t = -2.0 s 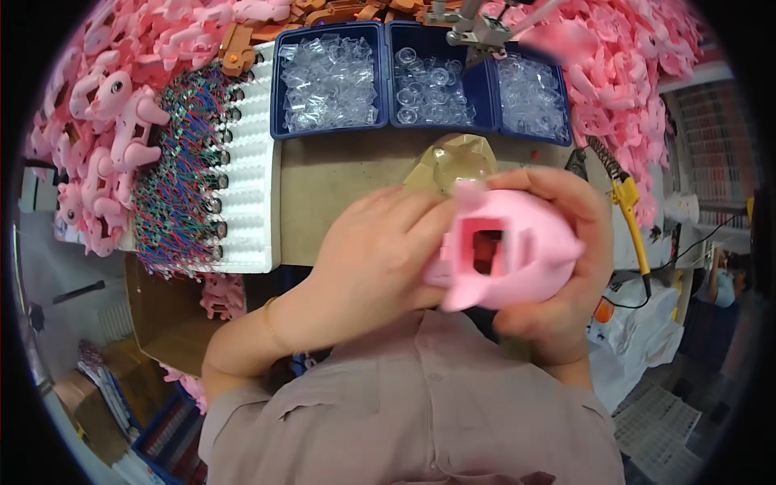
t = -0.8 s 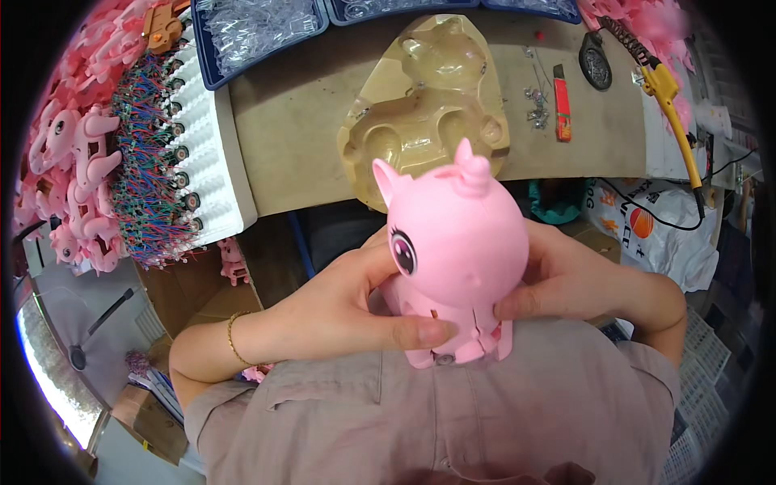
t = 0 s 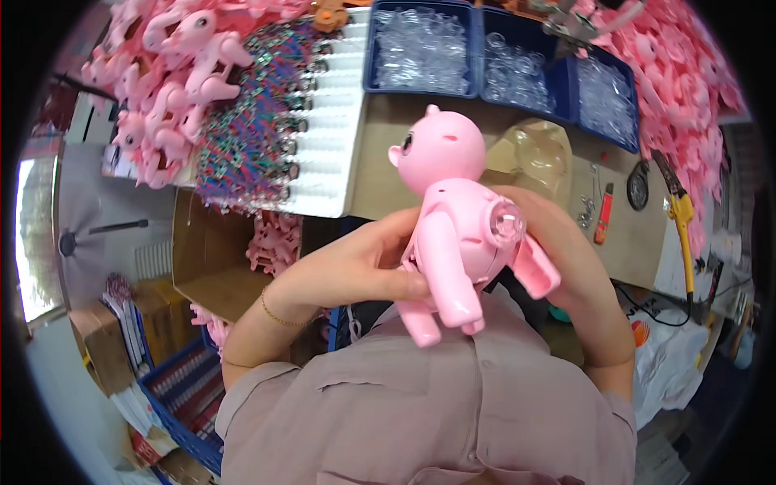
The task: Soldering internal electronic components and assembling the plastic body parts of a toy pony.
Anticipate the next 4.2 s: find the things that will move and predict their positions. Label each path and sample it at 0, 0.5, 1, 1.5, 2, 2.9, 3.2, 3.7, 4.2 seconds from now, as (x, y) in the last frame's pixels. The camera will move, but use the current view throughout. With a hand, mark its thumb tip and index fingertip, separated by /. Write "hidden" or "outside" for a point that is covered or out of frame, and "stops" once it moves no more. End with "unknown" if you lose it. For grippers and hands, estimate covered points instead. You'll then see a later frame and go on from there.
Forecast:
assembled pink toy pony: (461, 224) (422, 231) (464, 277) (494, 218) (463, 208) (559, 218) (570, 232) (490, 254) (280, 225)
left hand: (446, 300)/(466, 229) (418, 332)/(429, 232) (455, 307)/(484, 279) (457, 252)/(499, 231) (454, 279)/(479, 198) (525, 302)/(508, 148) (542, 300)/(530, 175) (432, 315)/(434, 247) (274, 231)/(285, 228)
right hand: (514, 194)/(466, 195) (441, 297)/(446, 201) (485, 323)/(479, 242) (551, 213)/(522, 189) (536, 210)/(518, 168) (684, 207)/(649, 154) (666, 209)/(630, 164) (600, 259)/(556, 190) (493, 204)/(487, 213)

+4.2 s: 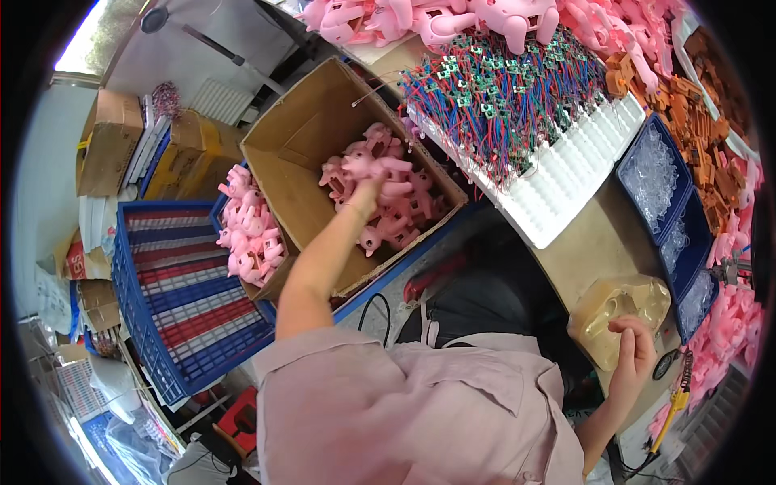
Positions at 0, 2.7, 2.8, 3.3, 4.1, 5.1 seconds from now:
orange plastic gearbox: hidden hidden hidden (698, 114) (651, 323) (641, 339)
left hand: (367, 169)/(377, 174) (704, 182)/(694, 159) (702, 155)/(690, 134) (693, 112)/(693, 89) (663, 311)/(653, 293) (630, 342)/(642, 313)
right hand: (627, 327)/(616, 328) (583, 337)/(610, 315) (582, 337)/(609, 315) (585, 335)/(608, 316) (660, 348)/(667, 318) (646, 365)/(665, 351)

